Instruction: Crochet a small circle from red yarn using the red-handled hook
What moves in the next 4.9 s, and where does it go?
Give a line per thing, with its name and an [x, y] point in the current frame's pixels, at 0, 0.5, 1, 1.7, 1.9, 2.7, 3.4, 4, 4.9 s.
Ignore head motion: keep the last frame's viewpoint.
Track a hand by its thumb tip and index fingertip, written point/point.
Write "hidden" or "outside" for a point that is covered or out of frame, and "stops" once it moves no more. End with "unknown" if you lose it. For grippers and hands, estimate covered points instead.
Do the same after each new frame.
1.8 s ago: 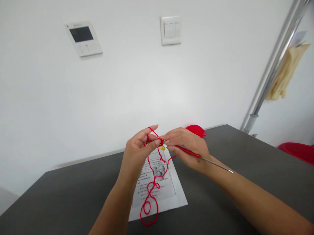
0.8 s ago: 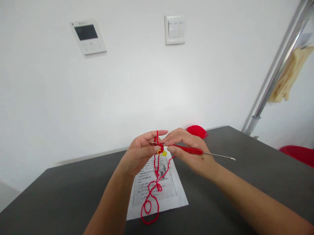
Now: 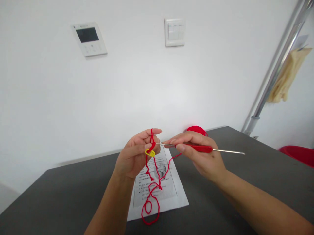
red-handled crochet hook: [201, 149] [208, 148] [200, 166] [201, 149] [202, 147] [204, 154] [202, 148] [198, 159] [184, 152]
red yarn crochet piece with yellow stitch marker: [152, 147] [153, 152] [161, 149] [160, 145] [160, 146] [160, 147] [160, 146] [167, 143] [159, 138]
left hand: [153, 144]/[160, 133] [154, 148]/[160, 142] [163, 148]/[164, 137] [160, 143]/[160, 135] [160, 144]/[159, 136] [154, 146]/[162, 137] [157, 144]/[164, 142] [167, 141]/[161, 129] [154, 138]/[158, 132]
right hand: [174, 147]/[172, 147] [180, 150]/[177, 150] [173, 158]/[166, 159] [175, 148]/[172, 148] [178, 147]/[175, 148] [174, 151]/[172, 155] [174, 145]/[170, 148] [173, 154]/[170, 152] [165, 147]/[163, 148]

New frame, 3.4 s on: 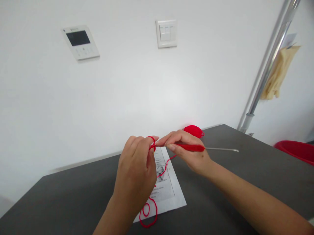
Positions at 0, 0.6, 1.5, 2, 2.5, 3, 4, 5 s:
red-handled crochet hook: [194, 148] [190, 159] [179, 153] [183, 145] [185, 148] [182, 152] [190, 146] [184, 140]
red yarn crochet piece with yellow stitch marker: [154, 148] [161, 144] [155, 139] [156, 149] [156, 145] [157, 144] [144, 149] [151, 153]
left hand: [151, 146]/[158, 144] [161, 143]/[156, 130] [150, 140]/[153, 134] [158, 147]/[158, 140] [157, 143]/[157, 136] [157, 142]/[154, 128] [145, 148]/[152, 137] [155, 150]/[154, 145]
right hand: [167, 147]/[163, 150] [166, 156]/[164, 153] [160, 148]/[158, 149] [162, 144]/[162, 142] [164, 149]/[160, 146] [161, 147]/[158, 147] [168, 146]/[165, 145] [171, 140]/[168, 144]

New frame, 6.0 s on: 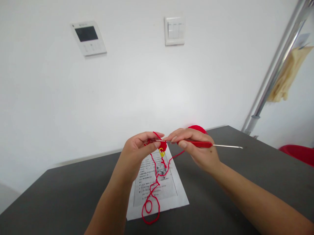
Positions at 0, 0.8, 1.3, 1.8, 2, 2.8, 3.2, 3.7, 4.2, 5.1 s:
red-handled crochet hook: [198, 144] [200, 157] [201, 166] [204, 164] [206, 158] [212, 157] [212, 163] [217, 165] [209, 167] [215, 157]
red yarn crochet piece with yellow stitch marker: [163, 146] [163, 146] [166, 152] [165, 152] [162, 148] [162, 151] [163, 149] [164, 148] [164, 149] [165, 153]
left hand: [164, 143]/[164, 137] [164, 145]/[164, 133] [167, 150]/[166, 135] [167, 149]/[166, 135] [163, 145]/[163, 134] [161, 147]/[161, 135] [160, 146]/[160, 134] [160, 147]/[161, 133] [166, 145]/[163, 134] [166, 150]/[166, 140]
right hand: [177, 143]/[172, 144] [176, 151]/[169, 150] [174, 159]/[174, 158] [175, 157]/[172, 156] [176, 155]/[173, 154] [180, 157]/[177, 160] [178, 155]/[174, 160] [179, 156]/[177, 160] [178, 157]/[174, 158] [183, 157]/[179, 158]

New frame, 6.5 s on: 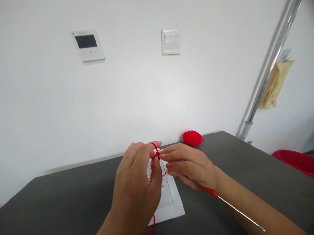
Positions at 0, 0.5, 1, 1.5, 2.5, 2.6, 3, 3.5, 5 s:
red-handled crochet hook: [209, 191] [208, 189] [205, 176] [197, 169] [176, 170] [182, 159] [182, 143] [188, 150] [183, 159]
red yarn crochet piece with yellow stitch marker: [158, 155] [159, 153] [166, 154] [161, 151] [150, 142] [150, 142] [152, 150] [152, 149] [155, 150]
left hand: [151, 157]/[161, 151] [154, 157]/[165, 158] [158, 153]/[158, 145] [161, 148]/[155, 136] [147, 142]/[153, 136] [148, 142]/[151, 135] [155, 151]/[155, 143] [157, 149]/[156, 140] [161, 147]/[162, 139]
right hand: [168, 173]/[165, 170] [170, 171]/[165, 169] [172, 169]/[171, 163] [174, 166]/[167, 160] [161, 157]/[156, 156] [162, 152]/[157, 153] [169, 141]/[166, 141] [168, 150]/[164, 149] [163, 154]/[158, 151]

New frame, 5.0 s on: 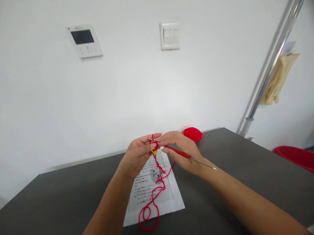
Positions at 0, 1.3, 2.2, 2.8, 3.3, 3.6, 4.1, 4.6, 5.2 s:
red-handled crochet hook: [183, 154] [202, 152] [193, 160] [196, 148] [197, 150] [201, 148] [209, 153] [206, 164] [203, 150]
red yarn crochet piece with yellow stitch marker: [156, 146] [150, 154] [158, 147] [157, 147] [156, 148] [158, 151] [159, 151] [158, 148] [158, 148]
left hand: [161, 143]/[162, 135] [153, 152]/[156, 146] [161, 145]/[161, 136] [158, 145]/[158, 138] [159, 145]/[159, 137] [160, 147]/[159, 139] [161, 147]/[160, 139] [155, 148]/[162, 142] [153, 147]/[161, 145]
right hand: [163, 150]/[158, 147] [178, 156]/[172, 156] [168, 152]/[163, 154] [172, 148]/[169, 147] [174, 151]/[170, 150] [180, 150]/[177, 152] [178, 152]/[179, 158] [174, 157]/[171, 163] [175, 148]/[172, 151]

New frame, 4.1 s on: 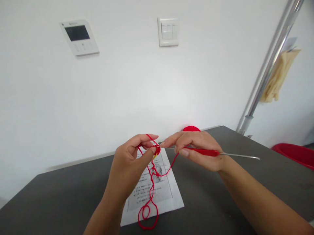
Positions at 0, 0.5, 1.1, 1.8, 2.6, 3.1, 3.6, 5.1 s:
red-handled crochet hook: [207, 152] [205, 164] [202, 149] [191, 158] [177, 158] [177, 154] [178, 143] [182, 154]
red yarn crochet piece with yellow stitch marker: [157, 150] [156, 147] [155, 147] [161, 143] [152, 139] [153, 139] [149, 138] [151, 146]
left hand: [159, 146]/[158, 138] [153, 147]/[160, 141] [151, 146]/[159, 144] [161, 142]/[157, 131] [148, 139]/[154, 135] [149, 139]/[154, 136] [148, 138]/[151, 136] [159, 148]/[159, 135]
right hand: [176, 151]/[177, 157] [172, 157]/[169, 162] [173, 147]/[170, 151] [168, 155]/[164, 152] [158, 150]/[156, 149] [159, 147]/[157, 149] [160, 141]/[160, 143] [163, 152]/[155, 150]

